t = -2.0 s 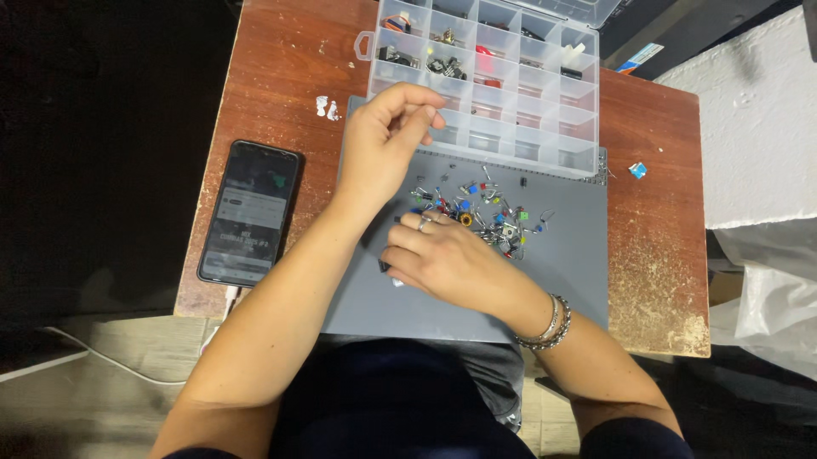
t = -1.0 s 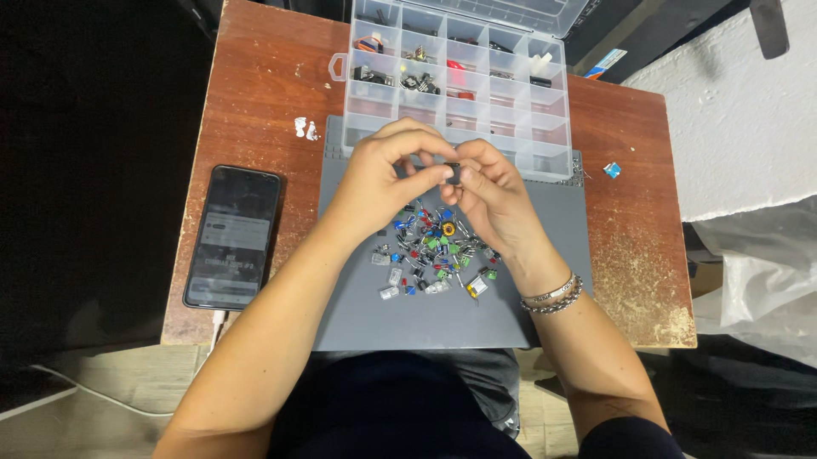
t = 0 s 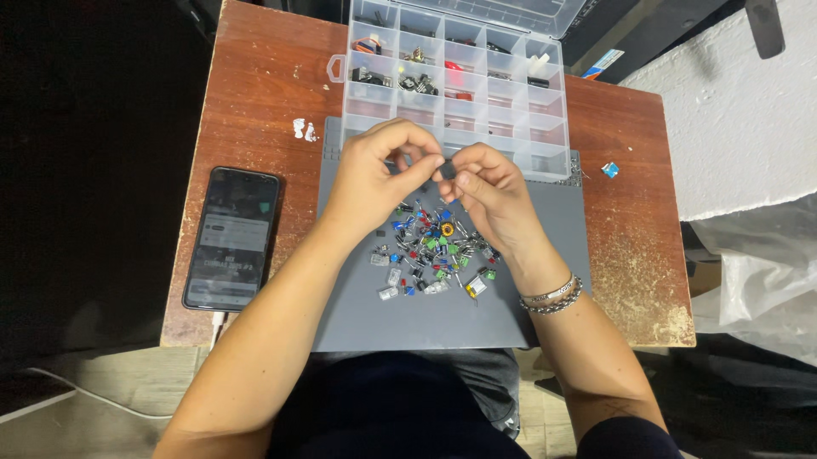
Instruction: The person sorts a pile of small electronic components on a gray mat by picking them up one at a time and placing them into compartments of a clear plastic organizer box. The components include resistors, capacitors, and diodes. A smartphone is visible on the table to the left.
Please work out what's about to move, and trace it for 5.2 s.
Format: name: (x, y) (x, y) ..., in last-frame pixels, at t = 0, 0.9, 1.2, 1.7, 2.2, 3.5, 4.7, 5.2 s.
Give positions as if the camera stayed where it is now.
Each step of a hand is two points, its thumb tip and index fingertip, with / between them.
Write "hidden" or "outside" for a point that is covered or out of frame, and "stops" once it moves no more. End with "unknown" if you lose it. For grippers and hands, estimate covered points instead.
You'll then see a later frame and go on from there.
yellow ring inductor: (447, 229) (447, 229) (447, 229) (447, 229) (447, 228) (464, 187) (461, 183) (545, 124)
left hand: (441, 159)/(441, 156) (408, 134)/(412, 132) (408, 134)/(413, 128) (410, 135)/(419, 131) (412, 136)/(421, 135) (461, 190)/(469, 181) (455, 187)/(458, 181) (436, 159)/(446, 156)
right hand: (457, 176)/(454, 163) (521, 75)/(528, 75) (515, 80)/(515, 88) (456, 176)/(455, 177) (451, 234)/(454, 221) (469, 194)/(471, 182) (462, 190)/(464, 168) (552, 122)/(556, 113)

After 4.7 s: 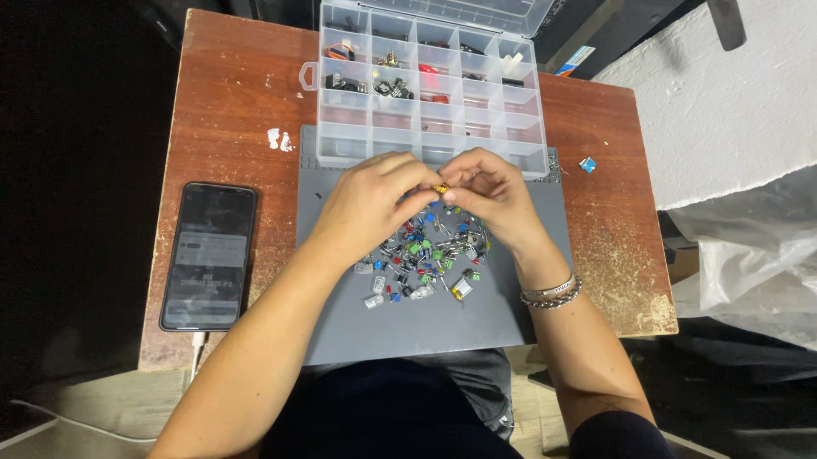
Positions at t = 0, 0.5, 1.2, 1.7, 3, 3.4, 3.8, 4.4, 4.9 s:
yellow ring inductor: (440, 189) (522, 125) (468, 93) hidden hidden hidden hidden hidden hidden
small silver battery with yellow end: (461, 289) (461, 289) (461, 289) (461, 289) (461, 289) (468, 289) (450, 186) (442, 176) (481, 137)
left hand: (435, 193)/(437, 188) (414, 166)/(423, 163) (402, 156)/(411, 156) (400, 159)/(404, 160) (458, 253)/(457, 245) (462, 297)/(464, 282) (442, 186)/(443, 189) (435, 182)/(433, 172) (420, 165)/(420, 158)
right hand: (443, 194)/(443, 173) (528, 122)/(531, 114) (472, 98)/(474, 89) (468, 83)/(462, 81) (464, 167)/(464, 173) (478, 157)/(476, 162) (461, 170)/(450, 175) (448, 179)/(447, 171) (490, 148)/(488, 144)

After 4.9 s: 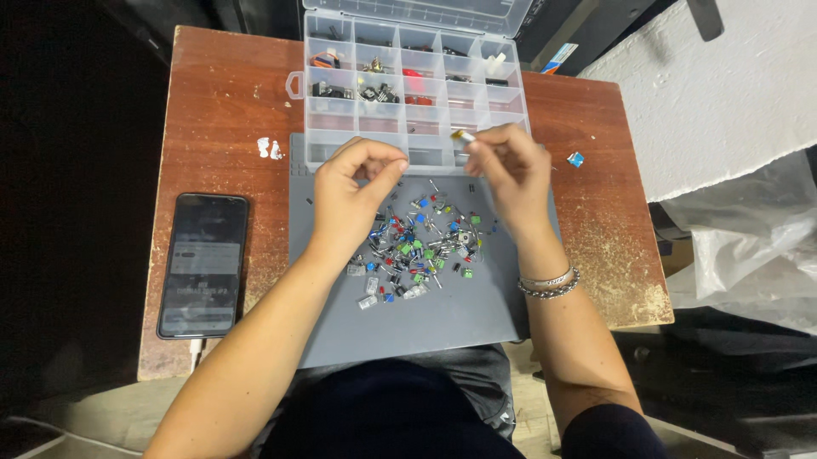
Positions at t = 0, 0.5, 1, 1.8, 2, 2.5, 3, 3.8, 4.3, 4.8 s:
small silver battery with yellow end: (463, 136) (471, 68) hidden hidden hidden hidden hidden hidden hidden hidden
left hand: (404, 165)/(403, 159) (390, 154)/(389, 155) (388, 153)/(387, 153) (390, 160)/(391, 159) (395, 161)/(396, 163) (397, 162)/(396, 165) (425, 217)/(430, 203) (423, 230)/(425, 220) (421, 222)/(422, 219) (421, 216)/(421, 213)
right hand: (472, 146)/(471, 143) (487, 72)/(482, 73) (481, 130)/(482, 139) (450, 192)/(457, 196) (431, 216)/(428, 213) (422, 218)/(421, 224) (438, 209)/(430, 203) (436, 215)/(429, 214) (437, 211)/(431, 206) (434, 219)/(430, 203)

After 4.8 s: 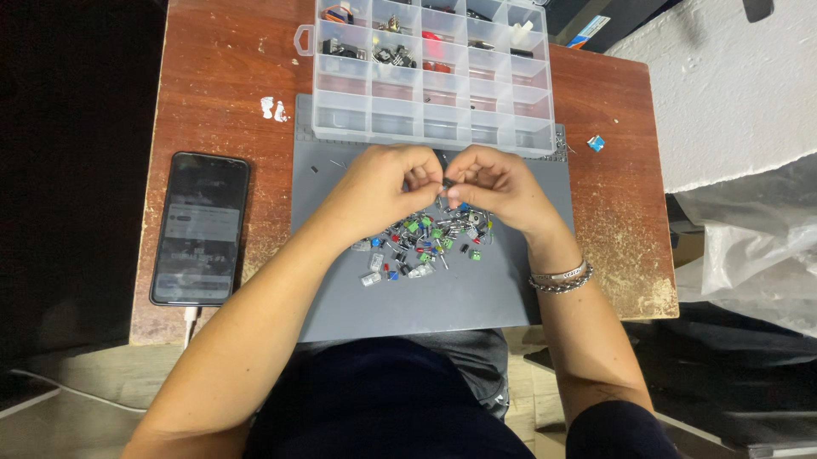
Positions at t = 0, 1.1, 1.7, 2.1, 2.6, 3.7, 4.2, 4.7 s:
small black chip: (446, 184) (446, 183) (501, 99) (478, 66) hidden hidden hidden hidden
left hand: (435, 192)/(435, 189) (435, 188)/(437, 182) (415, 152)/(421, 147) (409, 140)/(408, 145) (406, 137)/(411, 136) (402, 172)/(412, 160) (404, 174)/(412, 165) (406, 174)/(414, 177)
right hand: (446, 196)/(443, 179) (446, 188)/(444, 180) (510, 103)/(510, 95) (485, 67)/(478, 69) (444, 152)/(445, 153) (479, 131)/(481, 139) (478, 133)/(477, 140) (452, 151)/(452, 158)

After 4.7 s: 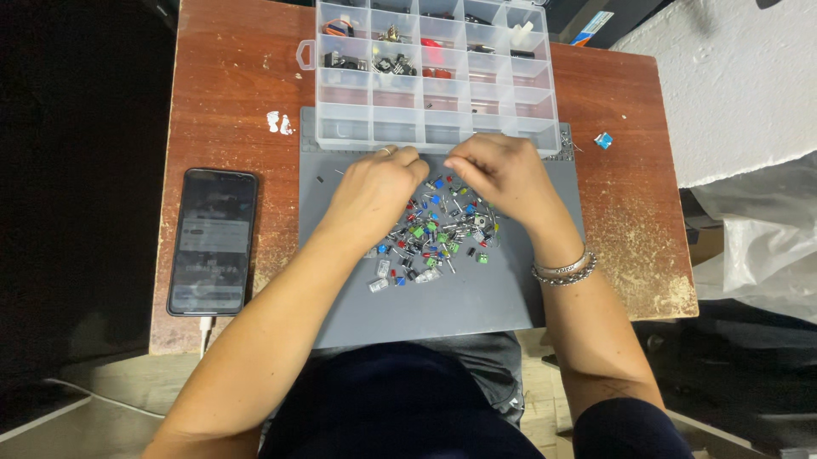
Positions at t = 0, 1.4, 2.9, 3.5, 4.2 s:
small black chip: hidden hidden (418, 148) (510, 107) (497, 82)
left hand: (407, 181)/(415, 183) (423, 155)/(424, 144) (413, 154)/(415, 126) (412, 147)/(419, 131) (409, 138)/(415, 138)
right hand: (451, 156)/(451, 163) (516, 88)/(516, 87) (425, 150)/(419, 149) (509, 107)/(502, 112) (504, 87)/(502, 87)

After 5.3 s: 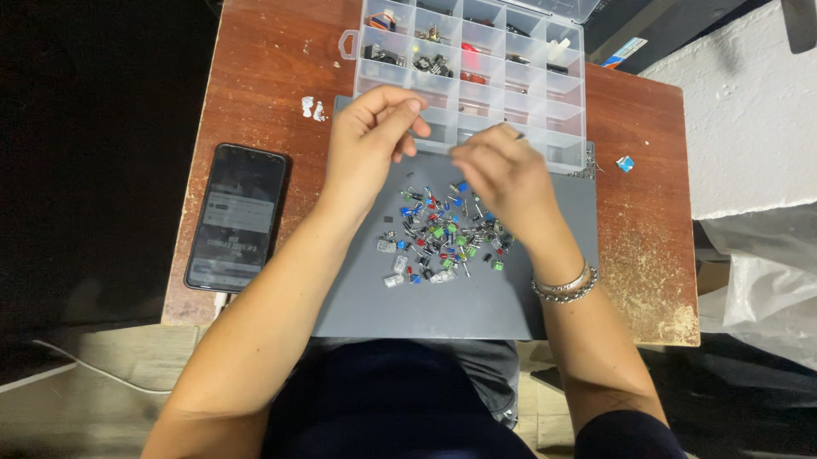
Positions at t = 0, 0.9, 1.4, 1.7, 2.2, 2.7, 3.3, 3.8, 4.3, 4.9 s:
small black chip: (388, 219) hidden hidden (461, 150) (462, 151) (461, 150) (556, 98) (542, 89) hidden hidden
left hand: (415, 105)/(427, 103) (427, 116)/(436, 113) (429, 119)/(439, 118) (455, 147)/(457, 138) (452, 155)/(455, 150) (452, 156)/(455, 152) (446, 155)/(453, 151) (445, 154)/(453, 150) (441, 143)/(447, 141) (431, 123)/(439, 118)
right hand: (458, 155)/(452, 156) (390, 218)/(397, 220) (408, 195)/(413, 201) (476, 146)/(470, 151) (478, 146)/(469, 151) (466, 150)/(467, 150) (562, 107)/(564, 104) (550, 98)/(552, 94) (532, 109)/(532, 106) (425, 191)/(428, 193)

